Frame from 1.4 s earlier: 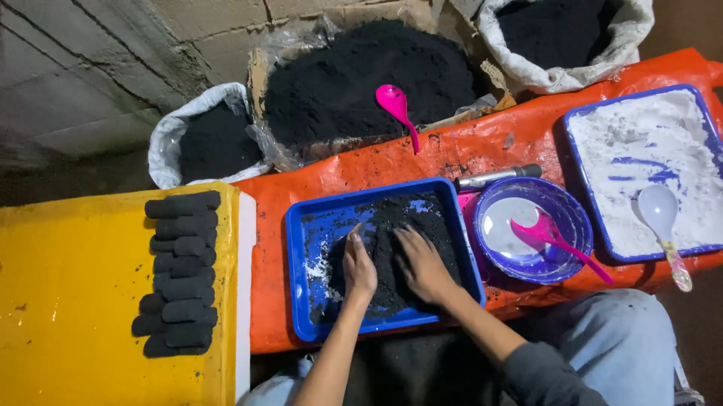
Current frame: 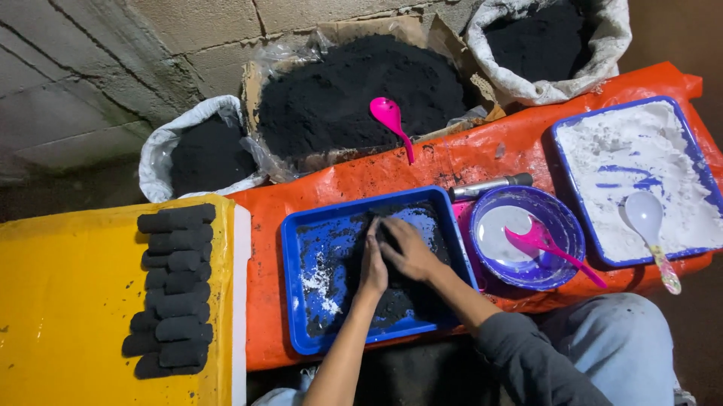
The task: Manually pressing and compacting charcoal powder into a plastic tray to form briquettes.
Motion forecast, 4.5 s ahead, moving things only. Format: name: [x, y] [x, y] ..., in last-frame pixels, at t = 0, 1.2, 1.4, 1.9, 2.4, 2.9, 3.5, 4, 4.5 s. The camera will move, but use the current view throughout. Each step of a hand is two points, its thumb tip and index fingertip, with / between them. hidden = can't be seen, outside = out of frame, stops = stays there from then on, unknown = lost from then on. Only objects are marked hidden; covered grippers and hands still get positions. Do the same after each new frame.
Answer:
damp black charcoal mixture: [390, 265] [393, 263] [396, 264] [400, 254] [406, 250] [412, 253] [419, 246] [420, 249] [404, 260]
left hand: [368, 235]/[379, 219] [395, 277]/[379, 245] [418, 292]/[394, 246] [410, 277]/[410, 233] [399, 249]/[402, 244] [387, 224]/[365, 210] [432, 234]/[417, 235] [434, 242]/[420, 229] [386, 276]/[392, 250]
right hand: [380, 246]/[379, 221] [415, 265]/[399, 237] [432, 298]/[410, 256] [430, 287]/[420, 240] [432, 298]/[423, 255] [444, 321]/[422, 274] [442, 322]/[421, 282] [430, 310]/[419, 277] [401, 272]/[396, 230]

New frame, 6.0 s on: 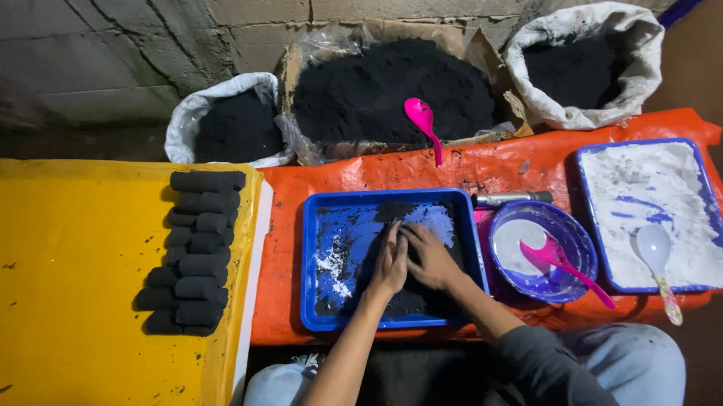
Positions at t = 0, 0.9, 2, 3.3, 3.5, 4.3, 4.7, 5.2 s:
damp black charcoal mixture: [409, 262] [415, 263] [409, 254] [407, 252] [406, 249] [403, 244] [410, 250] [404, 253]
left hand: [402, 237]/[400, 220] [391, 234]/[401, 230] [381, 238]/[383, 223] [392, 232]/[383, 217] [414, 265]/[395, 245] [406, 273]/[387, 240] [397, 272]/[389, 244] [388, 251]/[382, 229]
right hand: [400, 260]/[399, 230] [407, 273]/[418, 242] [399, 273]/[406, 223] [392, 241]/[386, 224] [381, 233]/[377, 215] [357, 249]/[351, 242] [424, 237]/[425, 230] [391, 264]/[393, 219]

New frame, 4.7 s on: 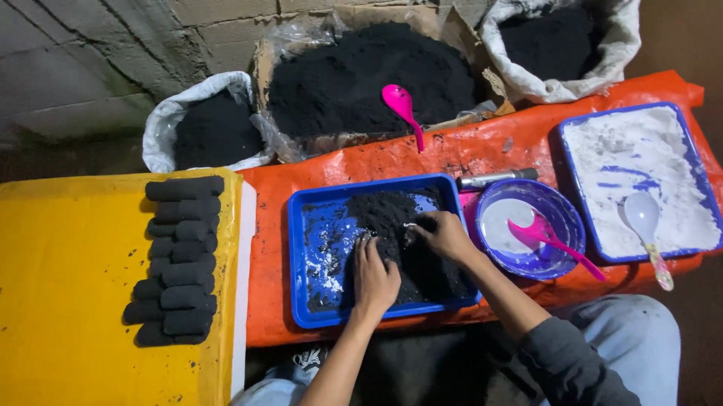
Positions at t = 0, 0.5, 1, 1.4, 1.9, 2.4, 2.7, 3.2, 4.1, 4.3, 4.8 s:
left hand: [386, 265]/[376, 238] [375, 245]/[368, 224] [388, 237]/[381, 219] [370, 222]/[363, 207] [371, 224]/[375, 212] [392, 231]/[386, 210] [368, 231]/[372, 214] [358, 232]/[364, 217] [382, 212]/[375, 197] [391, 216]/[394, 199] [405, 228]/[395, 206]
right hand: [410, 228]/[411, 221] [380, 259]/[378, 213] [389, 245]/[392, 229] [402, 247]/[411, 212] [388, 263]/[389, 228] [385, 243]/[386, 232] [378, 268]/[381, 224] [369, 258]/[377, 211] [407, 216]/[426, 192] [394, 213]/[397, 193] [397, 245]/[399, 236]

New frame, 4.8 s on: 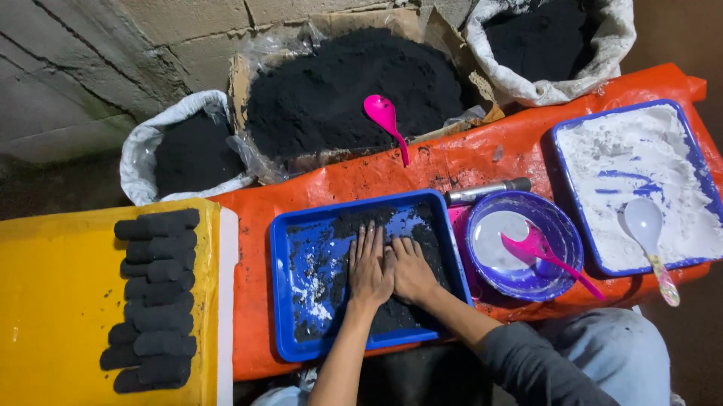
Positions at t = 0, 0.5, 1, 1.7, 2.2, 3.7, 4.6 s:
damp black charcoal mixture: [389, 268] [394, 269] [396, 264] [402, 262] [396, 267] [395, 270] [383, 273]
left hand: [390, 250]/[381, 226] [397, 262]/[391, 243] [402, 267]/[393, 257] [408, 262]/[395, 235] [415, 271]/[410, 241] [410, 266]/[397, 235] [388, 295]/[378, 260]
right hand: [385, 265]/[388, 255] [399, 256]/[395, 236] [424, 302]/[416, 257] [427, 318]/[413, 271] [438, 321]/[423, 281] [422, 288]/[419, 261] [386, 320]/[385, 257]

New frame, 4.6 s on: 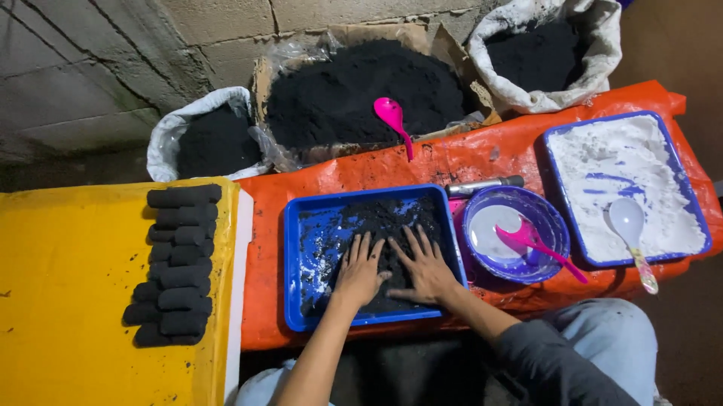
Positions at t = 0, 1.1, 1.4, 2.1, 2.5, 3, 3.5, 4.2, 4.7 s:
left hand: [389, 273]/[381, 242] [374, 284]/[383, 248] [374, 278]/[377, 247] [366, 258]/[367, 237] [351, 248]/[356, 231] [361, 252]/[366, 230] [377, 219]/[375, 204] [365, 242]/[357, 227] [393, 249]/[370, 223]
right hand: [387, 297]/[389, 240] [415, 285]/[406, 256] [420, 302]/[420, 293] [385, 264]/[394, 272] [359, 267]/[356, 224] [380, 259]/[386, 246] [393, 217]/[397, 202] [362, 247]/[360, 218] [375, 238]/[377, 228]

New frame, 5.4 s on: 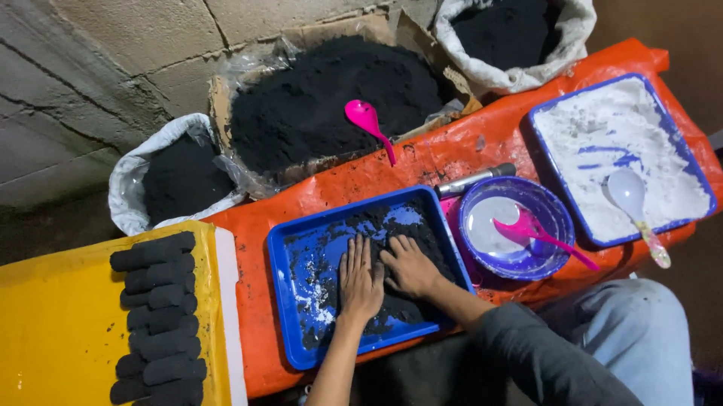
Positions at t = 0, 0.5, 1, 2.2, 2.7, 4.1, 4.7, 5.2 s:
left hand: [379, 261]/[367, 238] [375, 262]/[367, 243] [367, 255]/[346, 238] [376, 265]/[355, 246] [366, 260]/[350, 243] [354, 264]/[356, 240] [385, 260]/[378, 238] [388, 255]/[364, 234]
right hand: [390, 281]/[384, 257] [383, 283]/[378, 250] [386, 226]/[403, 203] [382, 223]/[404, 199] [354, 245]/[343, 225] [371, 277]/[357, 245] [387, 283]/[377, 254] [377, 252]/[384, 243]

